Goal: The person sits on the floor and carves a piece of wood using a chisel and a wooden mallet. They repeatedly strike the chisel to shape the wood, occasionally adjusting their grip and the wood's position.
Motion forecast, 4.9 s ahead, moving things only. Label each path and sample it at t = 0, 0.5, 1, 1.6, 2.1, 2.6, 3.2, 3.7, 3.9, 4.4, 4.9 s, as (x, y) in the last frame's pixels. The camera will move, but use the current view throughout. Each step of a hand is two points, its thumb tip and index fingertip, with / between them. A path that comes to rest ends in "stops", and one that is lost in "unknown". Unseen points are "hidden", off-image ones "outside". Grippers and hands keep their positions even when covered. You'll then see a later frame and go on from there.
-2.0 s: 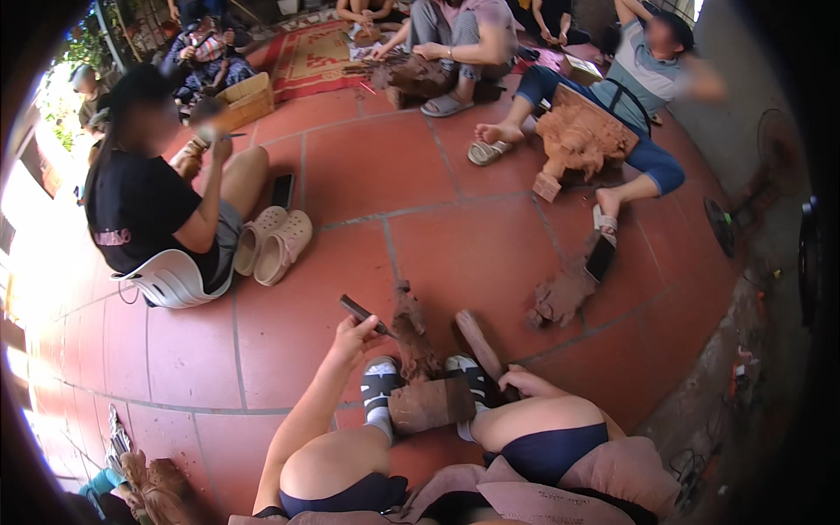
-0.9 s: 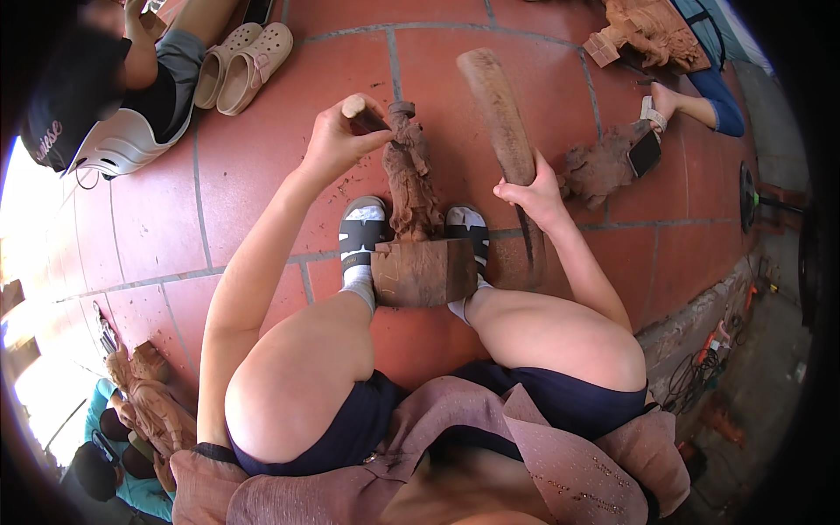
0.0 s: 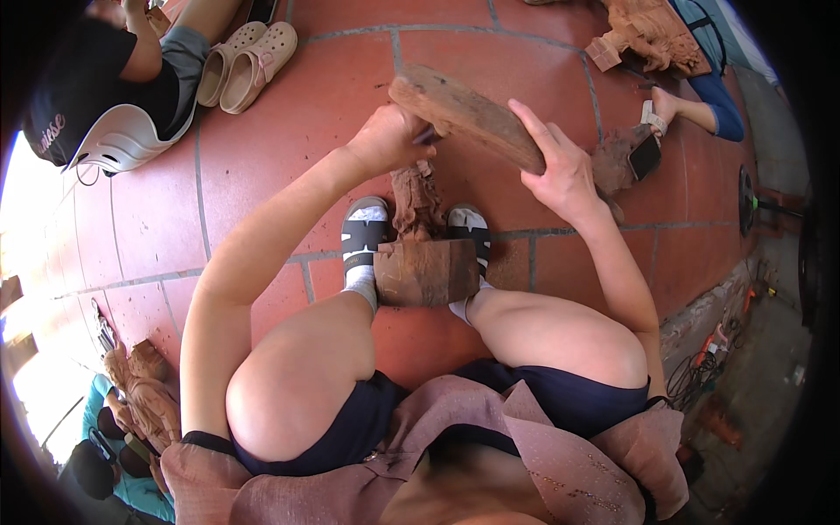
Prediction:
dark-handled chisel: (427, 134) (413, 122) (440, 133) (364, 122) (371, 132) (360, 142) (341, 115) (402, 211) (410, 227) (404, 221) (398, 210)
long wooden mallet club: (505, 138) (506, 143) (514, 141) (514, 141) (474, 136) (452, 125) (503, 126) (509, 165) (510, 175) (470, 265) (472, 238)
left hand: (427, 147)/(436, 126) (416, 143)/(415, 122) (439, 149)/(443, 128) (383, 135)/(375, 117) (389, 145)/(384, 127) (383, 151)/(378, 124) (342, 120)/(334, 94) (406, 213)/(407, 202) (411, 233)/(414, 221) (406, 219)/(408, 207) (401, 207)/(405, 201)
right hand: (535, 169)/(514, 106) (518, 180)/(530, 131) (533, 173)/(545, 130) (521, 192)/(534, 143) (509, 170)/(495, 100) (511, 153)/(461, 91) (517, 177)/(527, 105) (499, 215)/(509, 172) (498, 221)/(504, 182) (496, 254)/(493, 222) (497, 240)/(494, 213)

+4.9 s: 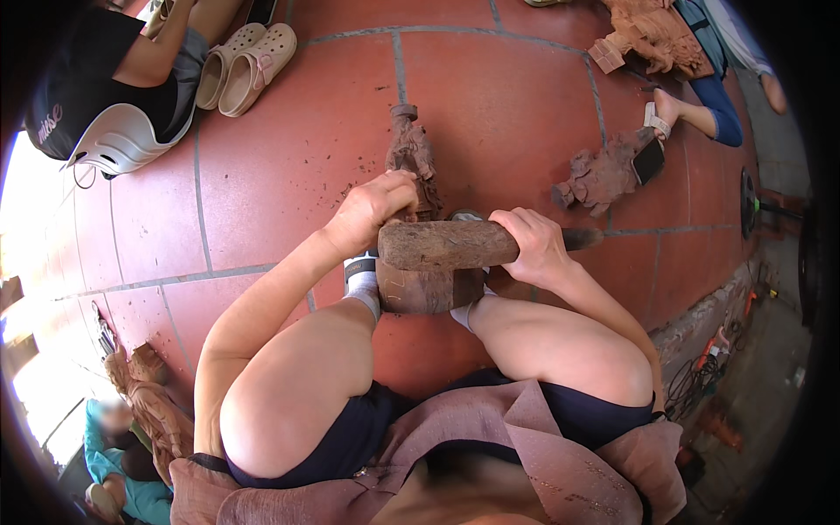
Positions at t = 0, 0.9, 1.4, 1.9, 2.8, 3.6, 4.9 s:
dark-handled chisel: (400, 217) (405, 131) (429, 117) (396, 114) (413, 112) (388, 103) (400, 116)
long wooden mallet club: (475, 244) (519, 197) (513, 189) (510, 190) (537, 74) (501, 91) (501, 77)
left hand: (403, 213)/(407, 208) (422, 146)/(412, 122) (450, 128)/(439, 92) (409, 117)/(392, 97) (423, 124)/(410, 100) (398, 116)/(391, 96) (410, 131)/(405, 102)
right hand: (500, 246)/(497, 219) (505, 225)/(513, 205) (498, 219)/(506, 200) (497, 222)/(501, 201) (496, 66)/(495, 12) (531, 124)/(498, 58) (522, 111)/(482, 40)

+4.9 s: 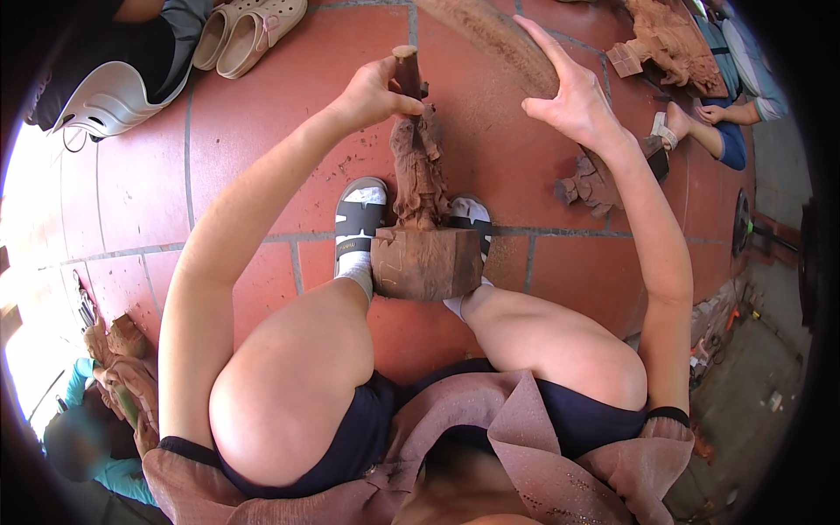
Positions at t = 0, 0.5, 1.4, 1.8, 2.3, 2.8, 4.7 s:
long wooden mallet club: (528, 66) (521, 66) (555, 80) (531, 72) (534, 74) (570, 75) (539, 90)
right hand: (544, 103)/(514, 25) (555, 105)/(525, 28) (562, 125)/(567, 41) (561, 111)/(544, 39) (569, 122)/(546, 46) (555, 103)/(567, 27) (562, 133)/(557, 58)

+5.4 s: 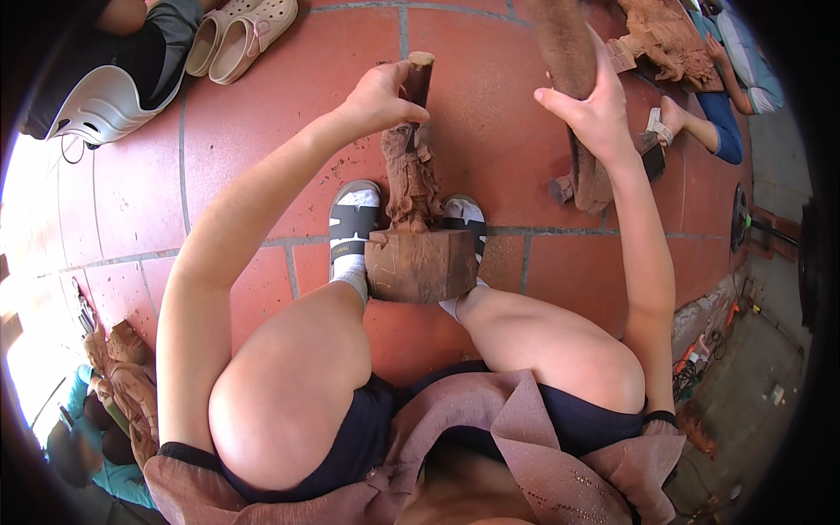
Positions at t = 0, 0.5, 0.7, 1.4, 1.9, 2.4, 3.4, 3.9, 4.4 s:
dark-handled chisel: (416, 94) (418, 96) (421, 99) (422, 105) (407, 87) (360, 102) (366, 129) (371, 113) (387, 96)
long wooden mallet club: (572, 72) (509, 92) (522, 90) (515, 104) (511, 170) (517, 198) (508, 94) (450, 68) (519, 134)
left hand: (420, 116)/(416, 89) (423, 118)/(430, 73) (423, 123)/(431, 80) (428, 124)/(424, 98) (413, 101)/(409, 63) (358, 85)/(351, 83) (381, 126)/(360, 110) (388, 110)/(378, 102) (404, 112)/(408, 95)
right hand: (548, 90)/(565, 22) (536, 131)/(530, 64) (534, 134)/(542, 63) (540, 151)/(533, 74) (498, 205)/(510, 166) (509, 221)/(511, 205) (491, 130)/(477, 71) (483, 72)/(418, 20) (511, 184)/(516, 144)

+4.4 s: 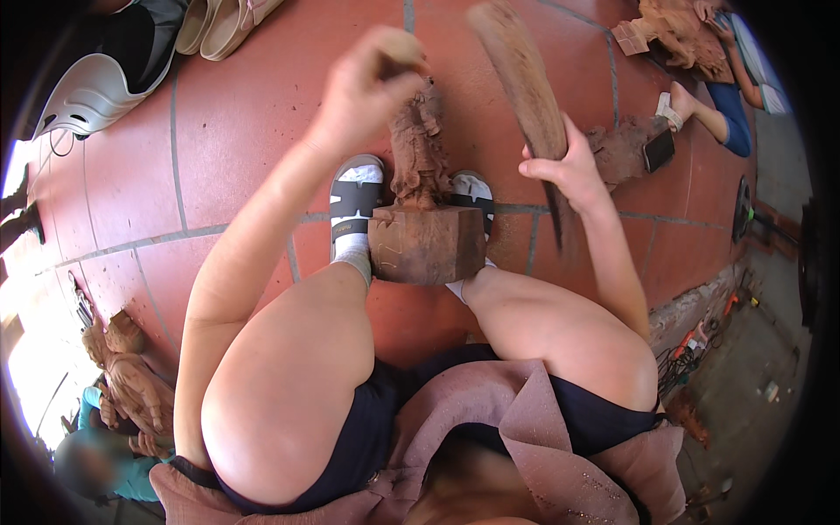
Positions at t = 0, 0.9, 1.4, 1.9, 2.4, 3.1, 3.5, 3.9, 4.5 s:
dark-handled chisel: (398, 66) (456, 183) (492, 177) (466, 180) (465, 186) (486, 162) (490, 165) (469, 152) (466, 166)
long wooden mallet club: (535, 112) (559, 185) (560, 177) (554, 177) (548, 186) (554, 199) (558, 217) (544, 192) (563, 198)
left hand: (416, 83)/(422, 65) (472, 214)/(483, 210) (494, 189)/(501, 176) (495, 210)/(501, 201) (497, 214)/(486, 200) (504, 174)/(497, 165) (500, 178)/(497, 167) (501, 173)/(501, 165) (481, 190)/(506, 187)
right hand: (526, 162)/(532, 122) (535, 233)/(558, 190) (534, 231)/(549, 190) (530, 232)/(546, 193) (530, 234)/(553, 194) (539, 234)/(561, 198) (532, 234)/(554, 198) (532, 231)/(554, 194) (535, 239)/(558, 205)

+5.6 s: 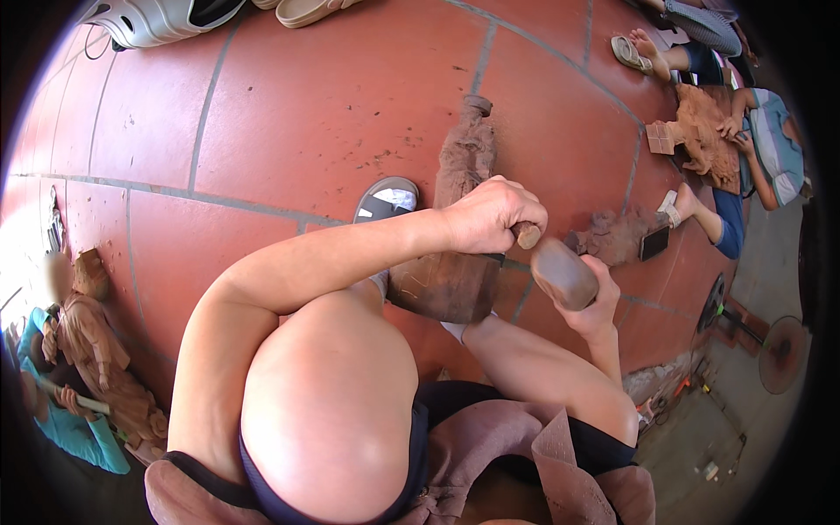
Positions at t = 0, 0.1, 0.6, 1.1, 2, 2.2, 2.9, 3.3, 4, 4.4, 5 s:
dark-handled chisel: (517, 226) (514, 220) (499, 190) (482, 158) (470, 115) (480, 112) (479, 118) (470, 104) (494, 120) (488, 117) (491, 97)
long wooden mallet club: (566, 276) (552, 254) (548, 256) (551, 208) (577, 198) (624, 175) (597, 140) (596, 145) (605, 153) (609, 151) (555, 222)
left hand: (518, 242)/(528, 233) (522, 246)/(529, 233) (520, 248)/(523, 235) (501, 179)/(521, 155) (480, 120)/(479, 94) (491, 122)/(493, 91) (489, 129)/(491, 105) (487, 112)/(482, 91) (501, 137)/(510, 108) (495, 132)/(501, 107) (506, 119)/(505, 98)
right hand: (556, 288)/(577, 254) (555, 288)/(576, 254) (551, 288)/(573, 256) (564, 252)/(585, 213) (563, 230)/(569, 175) (599, 175)/(612, 110) (609, 179)/(605, 102) (596, 183)/(605, 110) (605, 182)/(615, 112) (607, 189)/(618, 120) (539, 236)/(556, 201)

